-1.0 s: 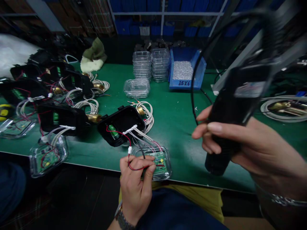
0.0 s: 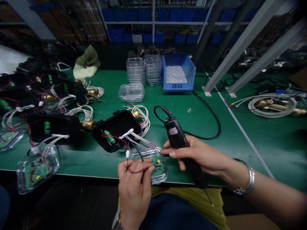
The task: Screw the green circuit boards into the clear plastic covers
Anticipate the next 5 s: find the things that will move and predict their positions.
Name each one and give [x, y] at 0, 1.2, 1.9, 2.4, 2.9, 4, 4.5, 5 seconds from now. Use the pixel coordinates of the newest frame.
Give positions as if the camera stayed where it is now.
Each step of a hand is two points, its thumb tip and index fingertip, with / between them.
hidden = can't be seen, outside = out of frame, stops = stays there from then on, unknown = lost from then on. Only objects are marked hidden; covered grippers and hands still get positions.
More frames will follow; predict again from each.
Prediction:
black electric screwdriver: [185, 150] [207, 132] [193, 143] [188, 145] [182, 148] [241, 64] hidden hidden
clear plastic cover with green circuit board: [151, 166] [150, 166] [148, 166] [146, 169] [145, 168] [140, 172] [136, 176] [135, 175]
left hand: [150, 168]/[153, 169] [149, 168]/[154, 169] [149, 168]/[153, 169] [147, 168]/[152, 170] [148, 168]/[151, 168] [130, 178]/[129, 176] [131, 171]/[133, 169] [127, 180]/[130, 178]
right hand: [169, 154]/[166, 148] [182, 139]/[180, 130] [172, 141]/[179, 127] unknown

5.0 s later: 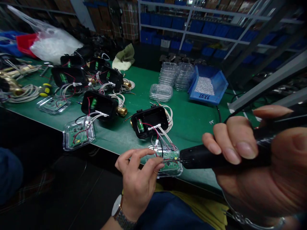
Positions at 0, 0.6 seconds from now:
black electric screwdriver: [252, 146] [193, 159]
left hand: [157, 162]/[161, 161] [161, 163]/[157, 149]
right hand: [297, 123]/[268, 114] [201, 164]/[205, 145]

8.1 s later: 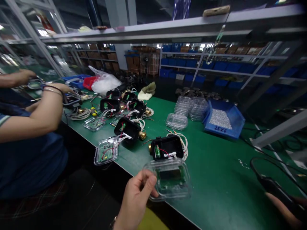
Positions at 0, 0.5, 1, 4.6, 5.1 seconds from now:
clear plastic cover with green circuit board: [168, 179] [144, 188] [135, 169] hidden hidden
black meter housing with brass fitting and cables: [167, 148] [167, 148] [166, 147] hidden [145, 122]
left hand: [155, 177]/[156, 187] [135, 184]/[140, 179] [126, 160]/[132, 157] unknown

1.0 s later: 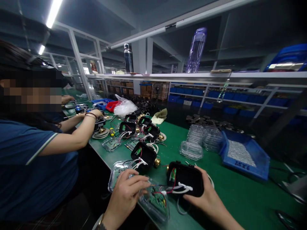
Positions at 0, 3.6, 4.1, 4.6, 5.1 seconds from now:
clear plastic cover with green circuit board: [153, 201] hidden hidden [156, 182] [156, 182]
black meter housing with brass fitting and cables: [185, 179] hidden [160, 147] stops
black meter housing with brass fitting and cables: hidden hidden hidden outside [191, 142]

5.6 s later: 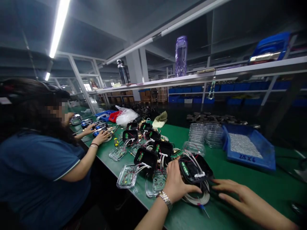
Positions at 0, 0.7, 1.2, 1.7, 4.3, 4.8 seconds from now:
green circuit board: [177, 155] [208, 150] [217, 161] [228, 194] hidden hidden
left hand: [205, 194]/[184, 160] [203, 158]/[204, 162] [210, 171]/[210, 178] [208, 191]/[207, 185] unknown
right hand: [218, 195]/[211, 187] [240, 163]/[225, 158] [236, 153]/[225, 161] unknown

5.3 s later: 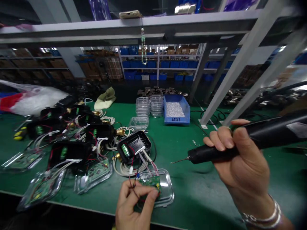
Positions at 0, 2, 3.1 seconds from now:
black electric screwdriver: [254, 137] [243, 156] [227, 164]
right hand: [235, 128]/[236, 124] [250, 135]/[252, 131] [209, 152]/[213, 149]

